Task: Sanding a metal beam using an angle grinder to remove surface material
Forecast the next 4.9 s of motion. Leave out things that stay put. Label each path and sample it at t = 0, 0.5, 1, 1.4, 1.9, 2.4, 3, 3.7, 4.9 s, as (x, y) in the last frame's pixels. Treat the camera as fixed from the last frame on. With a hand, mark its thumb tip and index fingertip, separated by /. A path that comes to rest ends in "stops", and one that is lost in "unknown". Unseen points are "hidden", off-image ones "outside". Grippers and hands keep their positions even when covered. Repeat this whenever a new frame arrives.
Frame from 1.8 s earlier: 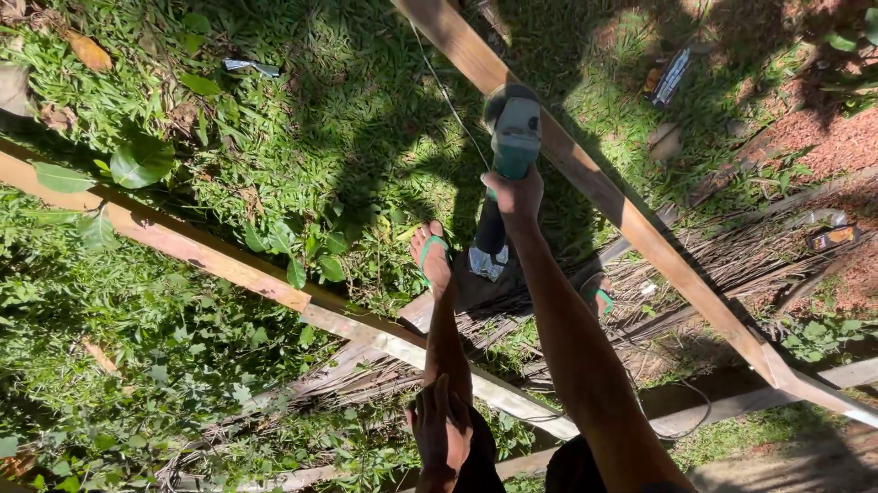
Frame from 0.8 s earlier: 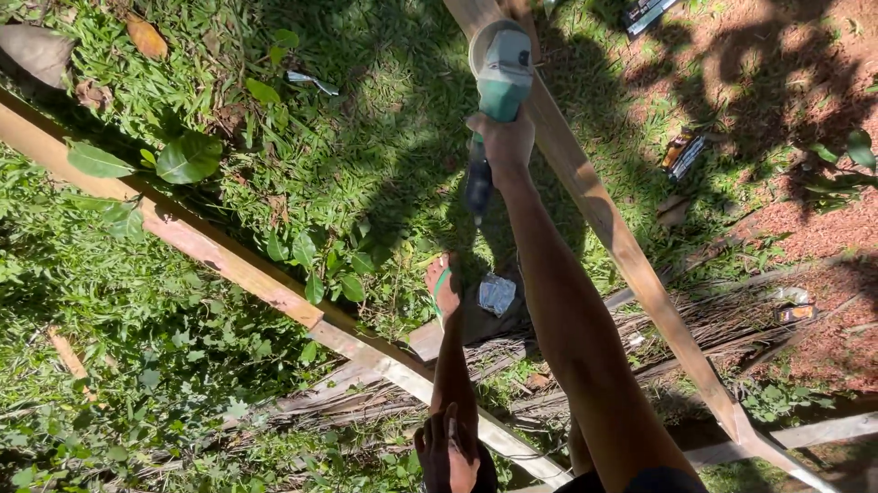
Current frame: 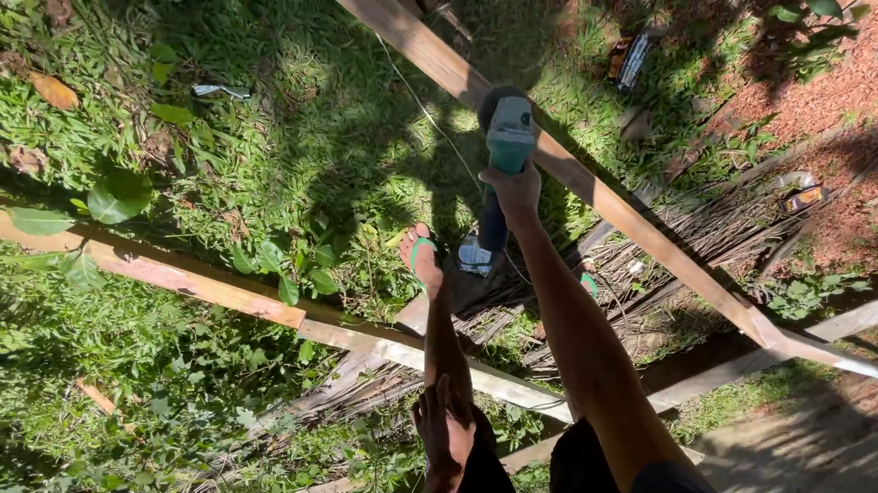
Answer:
green and grey angle grinder: (506, 157) (568, 212) (537, 174) (458, 97) (395, 51) (529, 175) (623, 248) (704, 325) (774, 332)
left hand: (467, 424)/(442, 375) (467, 424)/(448, 374) (460, 416)/(438, 370) (455, 402)/(433, 366) (465, 409)/(431, 366) (474, 417)/(449, 375) (482, 405)/(474, 382) (594, 306)/(576, 293) (785, 394)/(772, 391)
right hand: (480, 170)/(512, 148) (542, 218)/(564, 210) (510, 185)/(534, 175) (436, 117)/(449, 108) (374, 83)/(396, 72) (513, 182)/(523, 189) (602, 253)/(610, 253) (688, 320)/(686, 322) (764, 330)/(750, 336)

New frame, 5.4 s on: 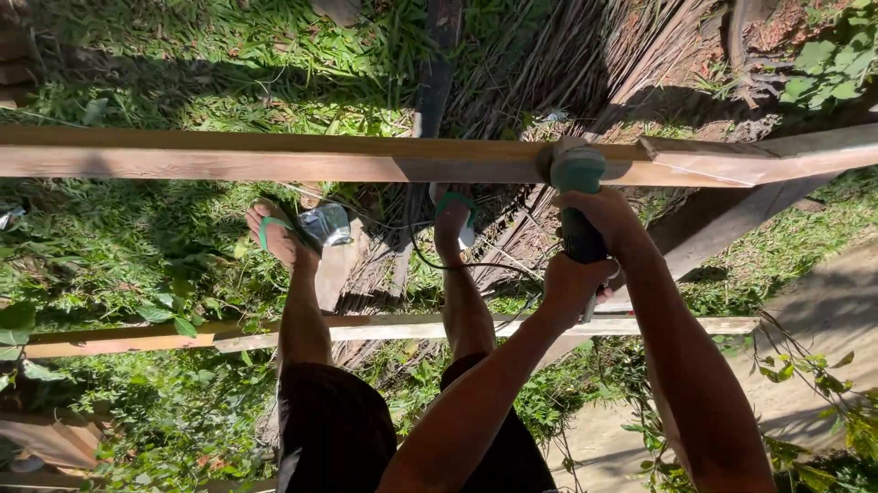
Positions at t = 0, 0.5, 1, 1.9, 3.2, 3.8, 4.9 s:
green and grey angle grinder: (578, 186) (474, 186) (311, 183) (71, 168) (486, 320) (489, 321) hidden
long brown beam with worn white-painted end: (466, 160) (466, 160) (466, 160) (466, 160) (537, 125) (520, 121) (678, 58)
left hand: (616, 271)/(609, 272) (514, 274)/(507, 278) (338, 266)/(338, 264) (98, 249)/(111, 249) (309, 167)/(312, 119) (321, 122)/(317, 123) unknown
right hand: (545, 203)/(556, 204) (448, 205)/(467, 201) (297, 203)/(330, 188) (48, 190)/(130, 167) (464, 322)/(474, 312) (471, 316)/(463, 306) unknown

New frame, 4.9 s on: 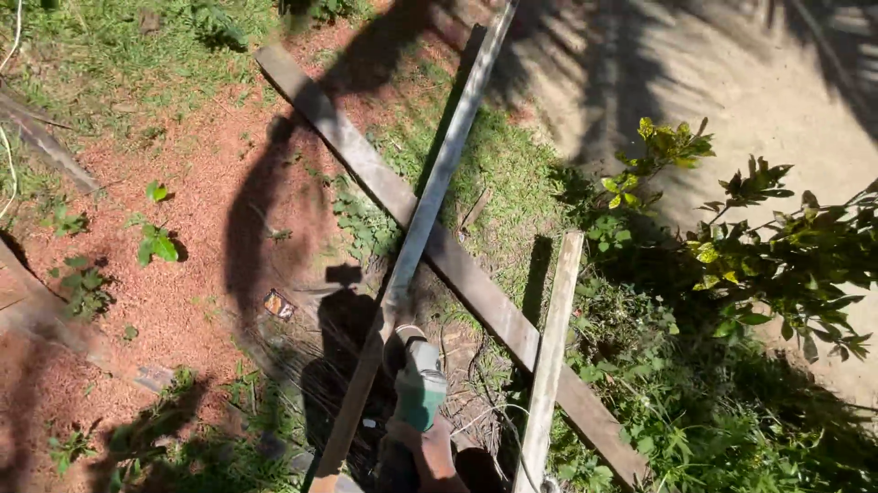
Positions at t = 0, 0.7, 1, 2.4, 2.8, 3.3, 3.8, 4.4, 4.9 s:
green and grey angle grinder: hidden (528, 144) (603, 50) outside (533, 25) (534, 5) outside outside outside

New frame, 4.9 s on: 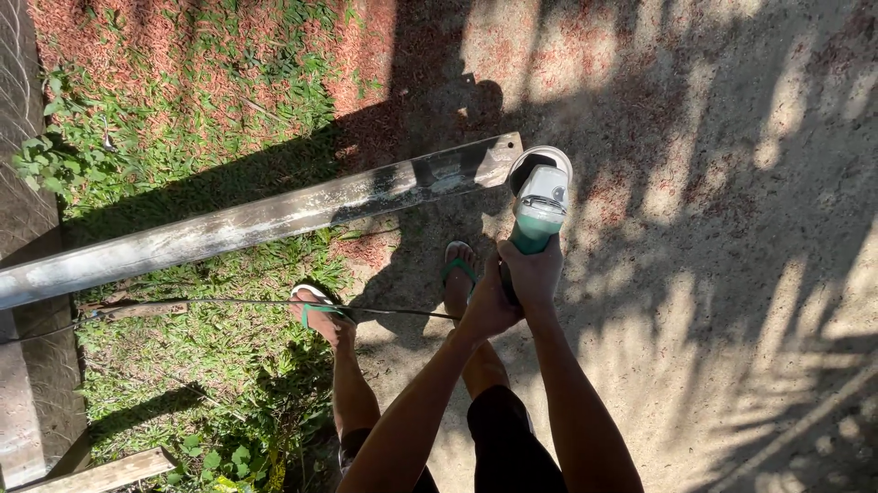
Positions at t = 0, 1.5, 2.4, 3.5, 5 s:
green and grey angle grinder: (535, 222) (498, 200) (560, 178) (382, 216) (515, 210)
left hand: (537, 300)/(504, 250) (516, 285)/(481, 246) (574, 272)/(536, 234) (424, 290)/(390, 259) (530, 290)/(492, 245)
right hand: (500, 243)/(533, 227) (473, 235)/(506, 213) (526, 207)/(559, 180) (373, 249)/(400, 211) (488, 239)/(524, 210)

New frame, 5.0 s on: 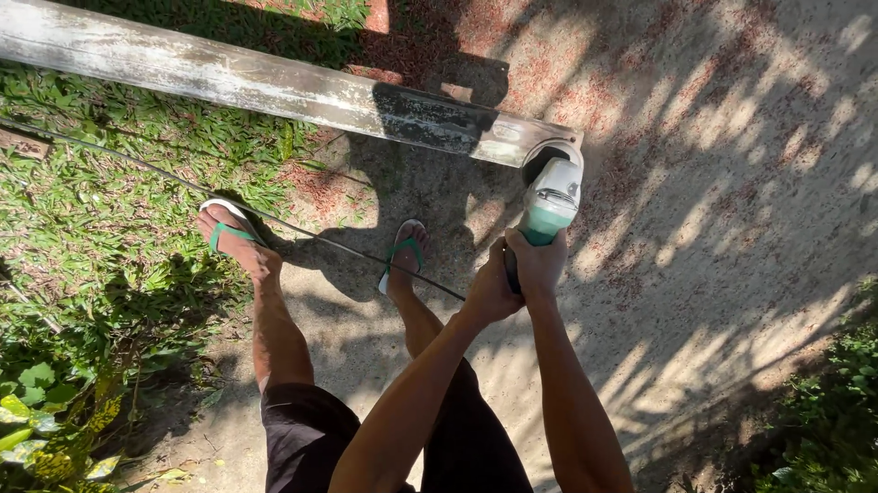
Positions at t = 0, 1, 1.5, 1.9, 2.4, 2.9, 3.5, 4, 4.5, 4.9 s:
green and grey angle grinder: (545, 216) (522, 202) (418, 176) (365, 159) (522, 190) (385, 149) (210, 101) (218, 108) (471, 171) (555, 177)
left hand: (534, 294)/(509, 239) (511, 280)/(487, 228) (409, 257)/(381, 205) (373, 250)/(343, 201) (510, 279)/(483, 232) (393, 237)/(362, 198) (220, 193)/(201, 164) (227, 202)/(208, 168) (474, 249)/(443, 211) (562, 261)/(522, 228)
right hand: (504, 231)/(541, 220) (485, 220)/(525, 210) (389, 201)/(429, 182) (342, 190)/(383, 161) (481, 210)/(514, 204) (361, 181)/(397, 162) (190, 142)/(261, 108) (187, 144)/(266, 114) (435, 192)/(481, 179) (514, 196)/(544, 203)

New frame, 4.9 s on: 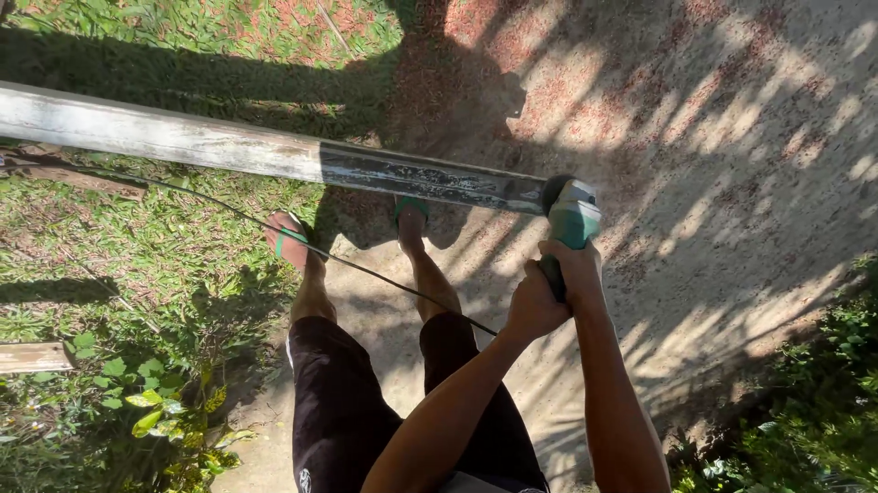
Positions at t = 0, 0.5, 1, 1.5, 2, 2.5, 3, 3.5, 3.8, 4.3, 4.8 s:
green and grey angle grinder: (569, 230) (468, 201) (294, 168) (127, 128) (224, 162) (498, 221) (423, 219) (282, 198) (310, 201) (476, 232) (561, 248)
left hand: (574, 304)/(543, 271) (483, 266)/(450, 250) (292, 245)/(274, 227) (135, 202)/(131, 194) (231, 245)/(222, 219) (480, 301)/(462, 263) (414, 286)/(396, 242) (287, 264)/(268, 231) (313, 265)/(293, 236) (462, 289)/(451, 252) (536, 308)/(524, 265)
right hand: (536, 243)/(560, 242) (442, 219)/(477, 209) (289, 191)/(336, 178) (132, 155)/(185, 140) (208, 189)/(266, 166) (469, 229)/(493, 231) (399, 234)/(431, 219) (260, 219)/(304, 198) (291, 222)/(326, 202) (447, 245)/(477, 236) (525, 254)/(553, 248)

